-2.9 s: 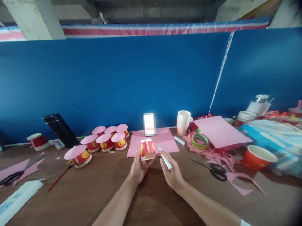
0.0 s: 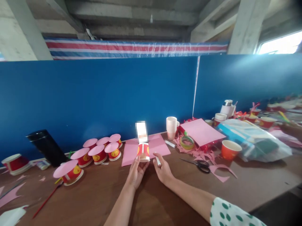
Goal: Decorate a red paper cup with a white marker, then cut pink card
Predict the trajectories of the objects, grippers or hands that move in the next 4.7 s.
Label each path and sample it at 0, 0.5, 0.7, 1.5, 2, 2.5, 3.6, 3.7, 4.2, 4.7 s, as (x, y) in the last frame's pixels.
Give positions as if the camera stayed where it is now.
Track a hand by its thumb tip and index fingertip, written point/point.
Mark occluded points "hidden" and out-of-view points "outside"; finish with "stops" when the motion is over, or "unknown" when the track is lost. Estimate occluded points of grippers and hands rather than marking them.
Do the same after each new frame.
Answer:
red paper cup with gold emblem: (143, 152) (148, 152) (151, 153) (155, 151) (153, 152) (152, 153) (151, 154) (151, 154) (150, 155) (151, 153)
white marker: (158, 160) (157, 157) (158, 156) (162, 153) (160, 154) stops
left hand: (139, 156)/(141, 154) (140, 156)/(146, 153) (142, 156)/(149, 154) (155, 160)/(155, 153) (153, 163)/(152, 152) (154, 165)/(155, 158) (156, 164)/(157, 157) (157, 164)/(157, 157) (159, 168)/(158, 160) (158, 167)/(157, 157)
right hand: (155, 160)/(153, 153) (151, 162)/(155, 147) (155, 156)/(153, 149) (158, 152)/(158, 146) (155, 154)/(155, 148) (156, 154)/(156, 149) (155, 156)/(154, 151) (154, 156)/(154, 150) (154, 157)/(153, 151) (155, 156)/(155, 149)

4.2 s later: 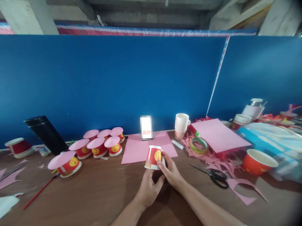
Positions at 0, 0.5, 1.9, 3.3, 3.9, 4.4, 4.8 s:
red paper cup with gold emblem: (154, 158) (155, 155) (152, 154) (155, 152) (154, 152) stops
white marker: (163, 161) (165, 159) (163, 159) (165, 156) (165, 157) (174, 159) (163, 163)
left hand: (164, 176)/(163, 165) (163, 175)/(163, 162) (149, 163)/(154, 157) (147, 159)/(152, 151) (148, 160)/(150, 153) (146, 159)/(148, 155) (147, 160)/(149, 158)
right hand: (159, 161)/(158, 152) (160, 159)/(161, 151) (160, 162)/(160, 150) (160, 159)/(160, 148) (159, 161)/(162, 148) (170, 158)/(167, 150) (163, 165)/(158, 159)

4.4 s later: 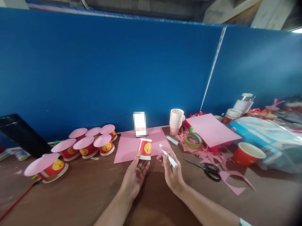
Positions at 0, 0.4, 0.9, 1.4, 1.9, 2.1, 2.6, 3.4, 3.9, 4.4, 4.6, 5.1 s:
white marker: (169, 157) (157, 162) stops
left hand: (139, 158)/(142, 153) (141, 159)/(143, 156) (142, 159)/(143, 158) stops
right hand: (165, 156)/(161, 148) (157, 163)/(152, 158) (156, 164)/(152, 161) (156, 164)/(151, 161) (155, 163)/(150, 160) (155, 164)/(150, 159) (155, 163)/(150, 159) (155, 163)/(151, 160) (155, 164)/(150, 160) (155, 163)/(151, 162) stops

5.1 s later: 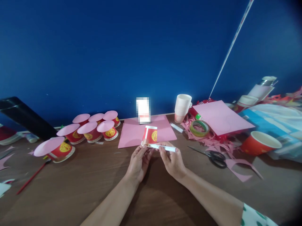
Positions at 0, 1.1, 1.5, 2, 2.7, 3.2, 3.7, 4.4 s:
left hand: (146, 146)/(146, 145) (147, 145)/(147, 146) (147, 146)/(146, 146) (151, 148)/(149, 145) stops

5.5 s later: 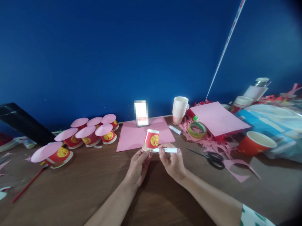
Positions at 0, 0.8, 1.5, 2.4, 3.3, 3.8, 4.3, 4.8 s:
white marker: (165, 150) (166, 149) (168, 143) (168, 143) (169, 142) (171, 144) (171, 147) (166, 148)
right hand: (161, 149)/(159, 151) (162, 149)/(160, 151) (162, 144)/(164, 134) (161, 143)/(166, 132) (165, 143)/(164, 136) (168, 142)/(164, 135) (165, 147)/(160, 142) (162, 148)/(159, 152)

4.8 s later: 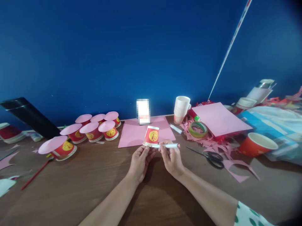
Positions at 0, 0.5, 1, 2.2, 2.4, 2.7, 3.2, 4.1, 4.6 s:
right hand: (163, 146)/(159, 149) (163, 145)/(159, 148) (163, 145)/(159, 148) (165, 143)/(162, 145) (164, 143)/(162, 146) (164, 144)/(161, 146) (163, 145)/(160, 147) (165, 143)/(162, 145) (165, 143)/(163, 144)

